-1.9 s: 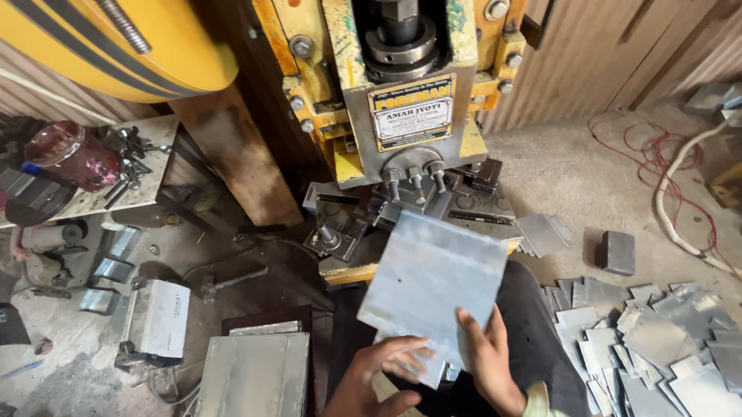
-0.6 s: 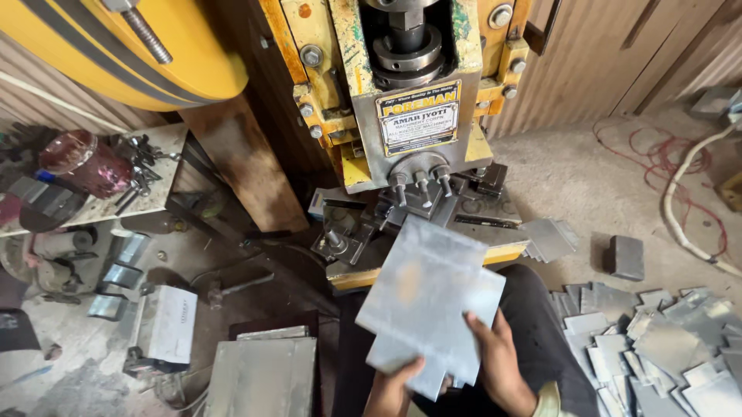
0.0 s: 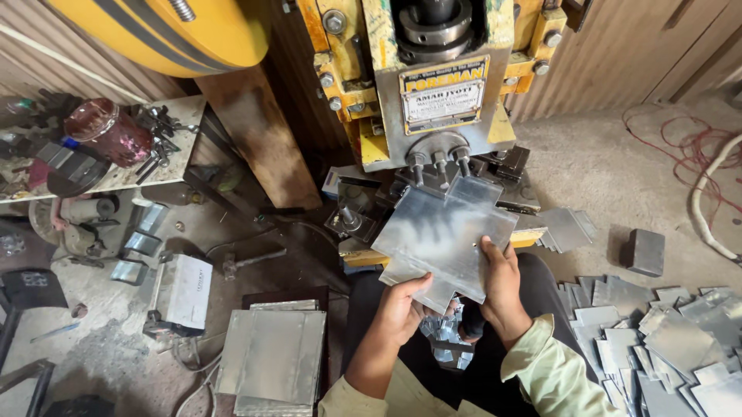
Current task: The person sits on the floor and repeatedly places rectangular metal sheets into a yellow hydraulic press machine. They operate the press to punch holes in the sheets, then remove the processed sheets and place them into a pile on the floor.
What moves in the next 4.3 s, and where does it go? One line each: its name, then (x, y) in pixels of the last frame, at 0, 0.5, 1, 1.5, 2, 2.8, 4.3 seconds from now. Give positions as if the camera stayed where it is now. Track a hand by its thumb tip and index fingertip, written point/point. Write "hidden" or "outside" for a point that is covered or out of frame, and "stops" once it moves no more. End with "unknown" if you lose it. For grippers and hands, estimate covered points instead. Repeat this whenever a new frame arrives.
galvanized metal sheet: (446, 243) (537, 280) (582, 308) (639, 344) (712, 390) stops
galvanized metal sheet: (272, 353) (272, 353) (263, 363) (297, 356) (440, 296) (439, 260) (430, 316)
left hand: (427, 275)/(442, 269) (355, 315)/(339, 297) (323, 346)/(315, 324) (269, 376)/(260, 361) (354, 325)/(346, 310) (413, 291)/(436, 273) (411, 355)/(423, 335)
right hand: (486, 239)/(482, 229) (579, 315)/(586, 292) (575, 306)/(572, 303) (495, 323)/(488, 319) (457, 353)/(454, 330) (495, 273)/(462, 268) (478, 316)/(494, 278)

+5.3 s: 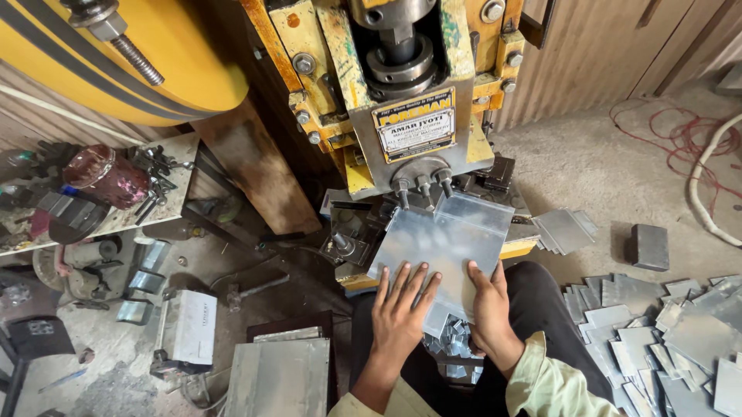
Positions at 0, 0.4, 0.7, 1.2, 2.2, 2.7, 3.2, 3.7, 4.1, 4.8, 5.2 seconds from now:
galvanized metal sheet: (443, 257) (445, 315) (444, 314) (437, 269) (599, 329) (723, 376) stops
galvanized metal sheet: (278, 379) (278, 379) (278, 379) (278, 379) (275, 398) (284, 373) (452, 313) (434, 260) (441, 271) (438, 297) (437, 275)
left hand: (423, 295)/(438, 275) (404, 364)/(408, 333) (426, 363)/(428, 342) (423, 312)/(434, 292) (334, 372)/(315, 347) (279, 402)/(262, 386) (368, 352)/(363, 345) (434, 338)/(447, 303) (427, 298)/(439, 278) (436, 310)/(433, 285) (442, 309)/(435, 279)
right hand: (474, 263)/(476, 246) (484, 310)/(471, 301) (483, 327)/(482, 307) (478, 264)/(474, 252) (639, 355)/(650, 337) (520, 319)/(517, 310) (483, 360)/(489, 332) (474, 276)/(471, 261) (476, 285)/(474, 270) (490, 300)/(486, 280) (497, 260)/(477, 256)

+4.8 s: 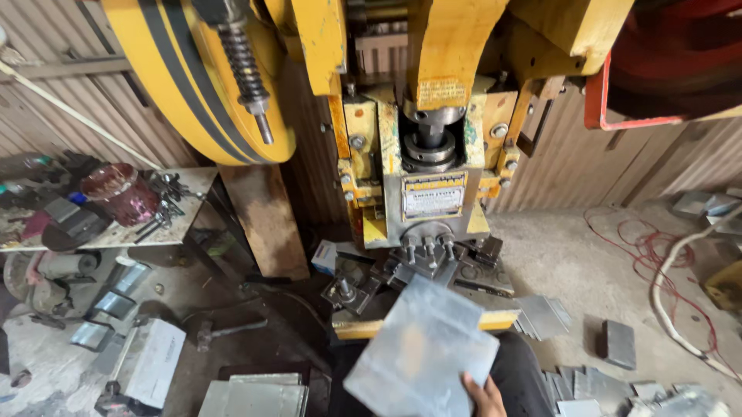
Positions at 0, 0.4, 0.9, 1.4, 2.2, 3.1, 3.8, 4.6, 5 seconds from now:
galvanized metal sheet: (423, 353) (426, 332) (419, 337) (437, 340) (439, 320) (428, 330) (511, 364) outside outside
galvanized metal sheet with small hole: (253, 402) (253, 402) (253, 402) (253, 402) (253, 402) (253, 402) (253, 402) outside (310, 385)
left hand: (418, 371)/(416, 348) (423, 370)/(419, 342) (421, 372)/(425, 352) outside/(426, 381) (408, 352)/(432, 338) (410, 369)/(414, 353) (346, 389)/(339, 370) outside/(296, 412) outside
right hand: (467, 370)/(465, 351) (476, 331)/(458, 325) (465, 367)/(470, 320) (461, 363)/(462, 349) (485, 327)/(458, 322) (462, 332)/(463, 318) (542, 386)/(550, 372) (493, 415)/(491, 405) outside

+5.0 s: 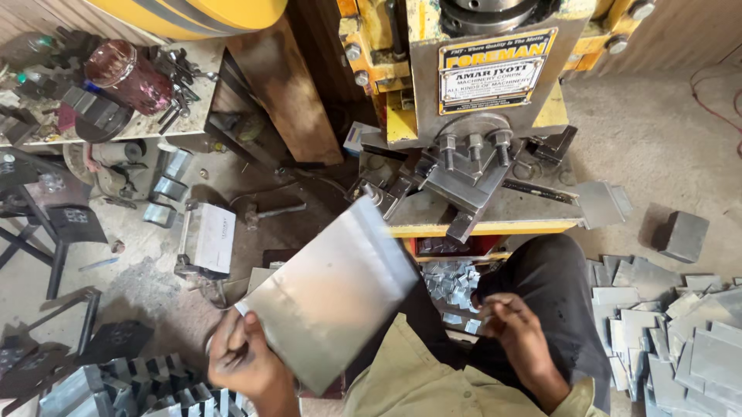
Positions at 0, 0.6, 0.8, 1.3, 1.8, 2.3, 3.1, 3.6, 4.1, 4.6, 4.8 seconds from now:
galvanized metal sheet with small hole: (328, 295) (480, 282) (485, 258) (497, 241) (448, 271) (466, 268) (478, 240) (474, 249) (504, 277) (491, 225) (489, 225)
left hand: (264, 318)/(246, 311) (386, 310)/(368, 295) (381, 301)/(356, 287) (444, 264)/(464, 240) (423, 313)/(416, 290) (444, 296)/(440, 273) (444, 265)/(443, 247) (449, 274)/(444, 251) (447, 341)/(454, 296) (449, 255)/(470, 232) (448, 249)/(471, 231)
right hand: (501, 307)/(490, 303) (497, 303)/(502, 292) (496, 264)/(502, 248) (494, 238)/(498, 226) (485, 300)/(484, 280) (500, 250)/(493, 239) (538, 224)/(516, 215) (522, 255)/(525, 208) (506, 261)/(511, 245) (502, 218)/(505, 206) (507, 216)/(504, 205)

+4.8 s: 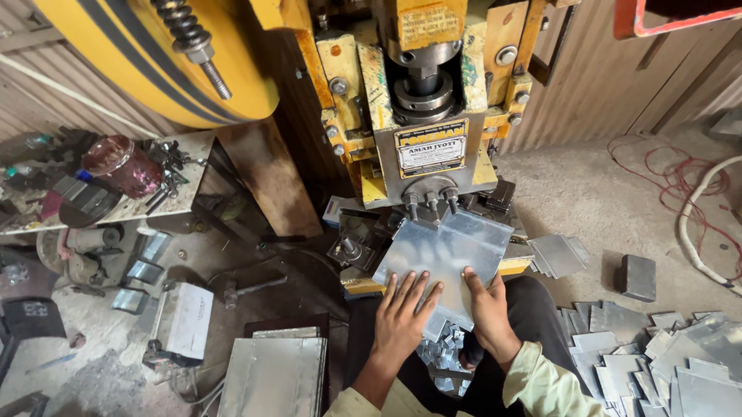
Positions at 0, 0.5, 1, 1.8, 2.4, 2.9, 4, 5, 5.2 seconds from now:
galvanized metal sheet with small hole: (443, 266) (431, 310) (438, 268) (555, 295) (626, 356) outside stops
galvanized metal sheet: (272, 378) (272, 378) (272, 378) (272, 378) (268, 391) (377, 325) (429, 284) (426, 276) (423, 281)
left hand: (422, 302)/(440, 284) (418, 363)/(410, 343) (423, 307)/(427, 296) (348, 333)/(332, 320) (326, 380)/(323, 361) (299, 361)/(292, 355) (414, 319)/(428, 302) (427, 311)/(431, 298) (426, 319)/(430, 306)
right hand: (471, 269)/(467, 260) (473, 338)/(467, 325) (474, 278)/(470, 263) (595, 354)/(603, 329) (585, 327)/(594, 319) (449, 390)/(437, 362) (488, 305)/(465, 294) (497, 280)/(504, 263) (484, 301)/(488, 268)

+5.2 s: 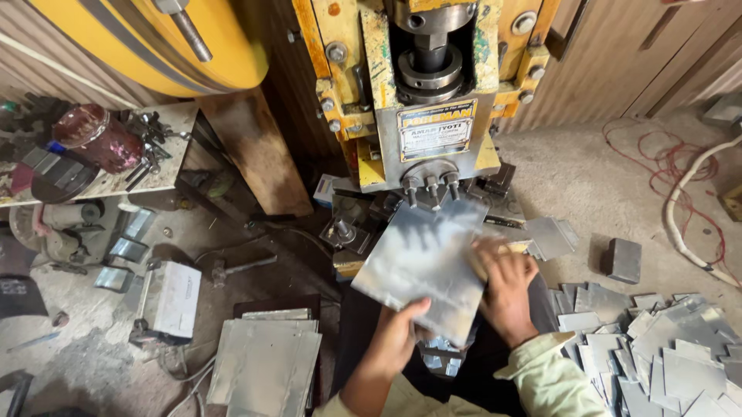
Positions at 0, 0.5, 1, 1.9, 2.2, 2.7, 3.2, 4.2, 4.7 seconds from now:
galvanized metal sheet: (427, 266) (445, 289) (445, 253) (426, 279) (437, 254) hidden hidden (715, 401) hidden
galvanized metal sheet with small hole: (264, 370) (264, 370) (264, 370) (264, 370) (264, 370) (264, 370) (248, 370) (440, 257) (441, 262)
left hand: (424, 304)/(427, 290) (429, 368)/(427, 315) (421, 290)/(438, 272) (411, 321)/(413, 303) (418, 295)/(422, 279) (368, 317)/(360, 297) (300, 353)/(294, 336) (408, 340)/(407, 310) (406, 301)/(424, 282)
right hand: (483, 286)/(489, 253) (470, 305)/(469, 295) (465, 259)/(465, 249) (468, 282)/(463, 268) (475, 257)/(473, 244) unknown

